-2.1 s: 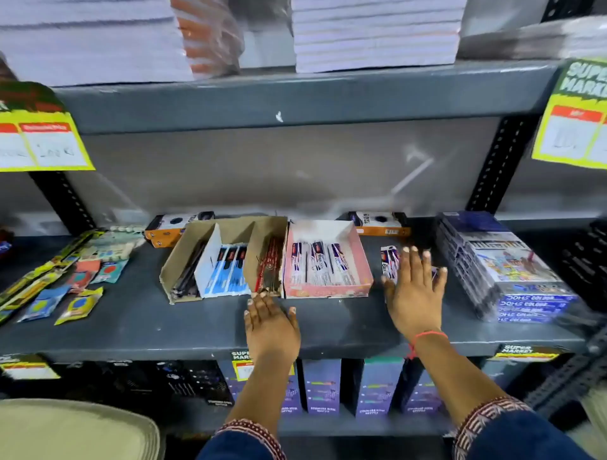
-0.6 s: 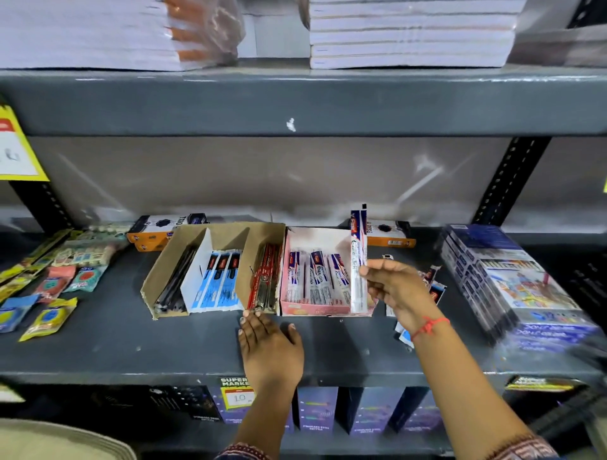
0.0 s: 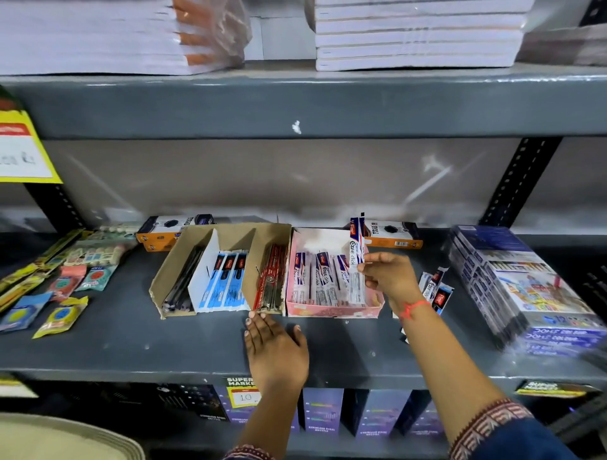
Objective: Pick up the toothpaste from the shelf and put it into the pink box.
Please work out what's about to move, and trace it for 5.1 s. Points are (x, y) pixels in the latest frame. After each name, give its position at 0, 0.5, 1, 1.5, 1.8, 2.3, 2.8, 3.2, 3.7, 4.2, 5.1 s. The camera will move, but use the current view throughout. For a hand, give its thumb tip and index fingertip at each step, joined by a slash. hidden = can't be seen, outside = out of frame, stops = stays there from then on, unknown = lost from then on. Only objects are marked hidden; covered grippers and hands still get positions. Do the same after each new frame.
white and purple toothpaste packet: (357, 260) (350, 277) (346, 278) (346, 278) (346, 278) hidden hidden hidden hidden hidden hidden
white and purple toothpaste packet: (397, 283) (397, 283) (397, 283) (395, 280) (396, 258) (341, 242) (349, 257) (350, 274) (349, 278) (349, 278) hidden
white and purple toothpaste packet: (432, 287) (432, 287) (432, 287) (432, 287) (432, 287) (432, 287) (432, 287) (432, 287) (432, 287) (431, 300) (345, 250)
right hand: (357, 268)/(355, 263) (364, 271)/(362, 266) (406, 289)/(412, 281) (400, 288)/(403, 291) (392, 271)/(396, 269) (337, 262)/(344, 253) (353, 266)/(351, 257) (364, 269)/(363, 260) (406, 270)/(405, 262) (436, 295)/(439, 292) (342, 271)/(350, 268)

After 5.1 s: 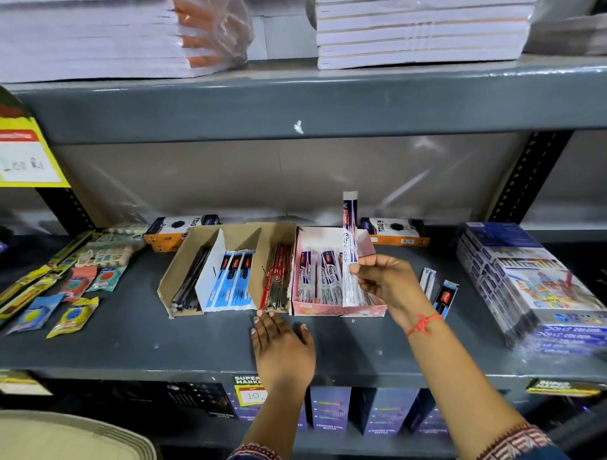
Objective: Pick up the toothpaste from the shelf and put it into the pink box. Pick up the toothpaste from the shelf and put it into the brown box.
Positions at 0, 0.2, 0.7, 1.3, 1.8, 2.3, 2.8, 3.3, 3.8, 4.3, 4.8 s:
white and purple toothpaste packet: (350, 248) (345, 250) (359, 258) (357, 271) (357, 275) (357, 275) (357, 275) hidden hidden hidden hidden
blue toothpaste packet: (443, 303) (443, 303) (443, 303) (443, 303) (433, 321) (445, 320) (400, 276) (349, 280) (249, 279) (220, 272) (230, 275)
left hand: (299, 323)/(265, 308) (300, 323)/(265, 308) (299, 321)/(264, 306) (299, 321)/(264, 306) (299, 322)/(265, 307) (298, 322)/(264, 307) (298, 322)/(264, 306) (296, 322)/(262, 305) (209, 329)/(178, 317) (187, 326)/(159, 312) (196, 340)/(171, 325)
right hand: (347, 270)/(355, 266) (343, 272)/(349, 267) (356, 272)/(363, 269) (372, 270)/(369, 268) (438, 282)/(445, 277) (433, 311)/(439, 312) (401, 271)/(399, 265) (345, 275)/(346, 269) (259, 272)/(259, 262) (237, 256)/(234, 265) (241, 261)/(245, 265)

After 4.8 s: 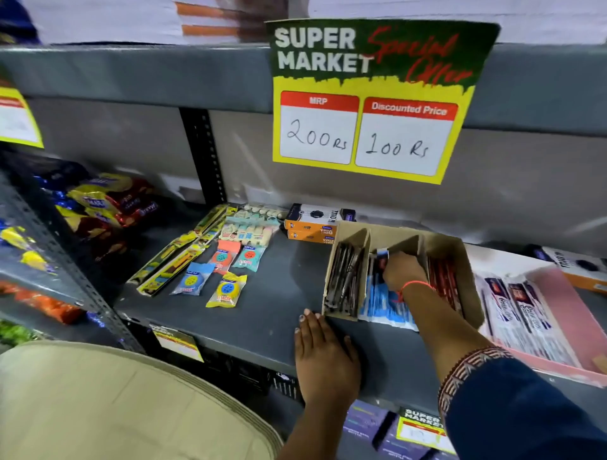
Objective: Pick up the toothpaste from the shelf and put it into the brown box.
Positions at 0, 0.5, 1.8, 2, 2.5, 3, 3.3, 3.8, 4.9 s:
blue toothpaste packet: outside outside outside outside outside outside outside (585, 330) (404, 283)
left hand: (347, 347)/(318, 323) (343, 333)/(310, 309) (504, 379)/(454, 339) (504, 379)/(454, 338) (503, 380)/(453, 340) (505, 381)/(452, 339) (505, 381)/(452, 340) (506, 381)/(452, 341) (357, 337)/(321, 313)
right hand: (393, 270)/(391, 273) (480, 250)/(476, 254) outside outside outside outside outside (565, 348)/(570, 342) (416, 285)/(403, 286)

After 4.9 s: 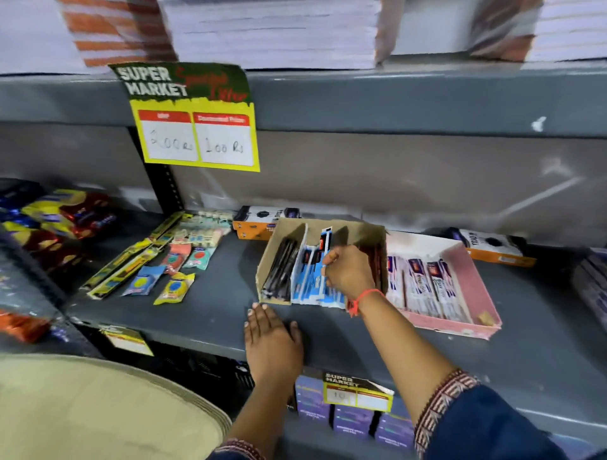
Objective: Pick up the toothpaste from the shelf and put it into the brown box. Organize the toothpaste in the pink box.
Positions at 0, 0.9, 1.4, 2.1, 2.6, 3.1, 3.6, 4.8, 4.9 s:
blue toothpaste packet: (322, 266) (321, 274) (330, 275) stops
white and purple toothpaste packet: hidden hidden (423, 286) (421, 282) (420, 277) (421, 280) (416, 272) (405, 283) (405, 283)
left hand: (288, 319)/(257, 300) (284, 314)/(253, 295) (295, 319)/(265, 302) (384, 332)/(345, 306) stops
right hand: (333, 267)/(321, 268) (330, 266)/(328, 268) (380, 258)/(373, 256) (401, 298)/(409, 296) (414, 293)/(411, 289) (429, 286)/(428, 283) (418, 295)/(417, 286) (438, 295)/(438, 293) (438, 294)/(437, 292)

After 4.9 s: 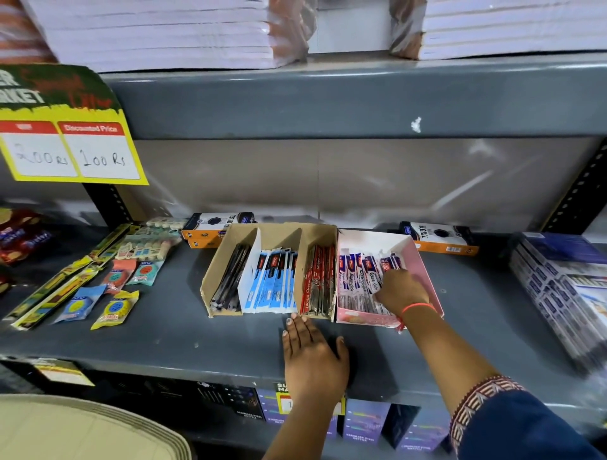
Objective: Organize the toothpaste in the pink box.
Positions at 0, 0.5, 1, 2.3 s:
right hand: (388, 290)/(389, 287) (379, 287)/(391, 287) (401, 279)/(397, 273) (368, 289)/(376, 265)

